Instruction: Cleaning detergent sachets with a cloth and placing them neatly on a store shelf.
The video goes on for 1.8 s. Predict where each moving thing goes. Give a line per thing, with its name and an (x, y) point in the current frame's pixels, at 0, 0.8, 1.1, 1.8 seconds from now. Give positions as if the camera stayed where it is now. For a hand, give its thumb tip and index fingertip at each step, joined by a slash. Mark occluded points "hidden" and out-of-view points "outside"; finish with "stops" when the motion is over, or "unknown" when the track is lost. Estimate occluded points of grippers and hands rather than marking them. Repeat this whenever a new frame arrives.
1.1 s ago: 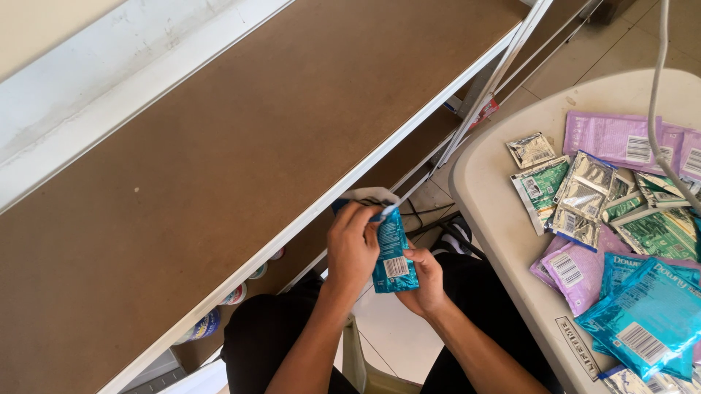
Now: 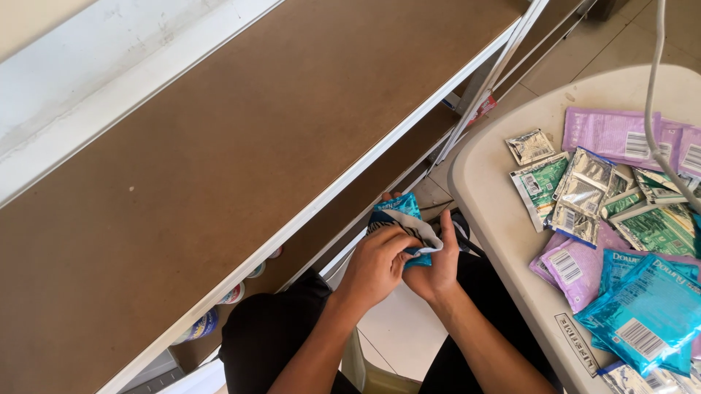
teal Downy sachet: (405, 228) (409, 242) (401, 251) (403, 239)
white and navy cloth: (405, 228) (402, 223) (384, 207) (363, 243)
left hand: (414, 248)/(418, 246) (413, 240)/(424, 242) (393, 220)/(405, 220) (366, 201)/(363, 201)
right hand: (451, 208)/(402, 212) (455, 208)/(409, 217) (423, 228)/(388, 233) (421, 232)/(398, 195)

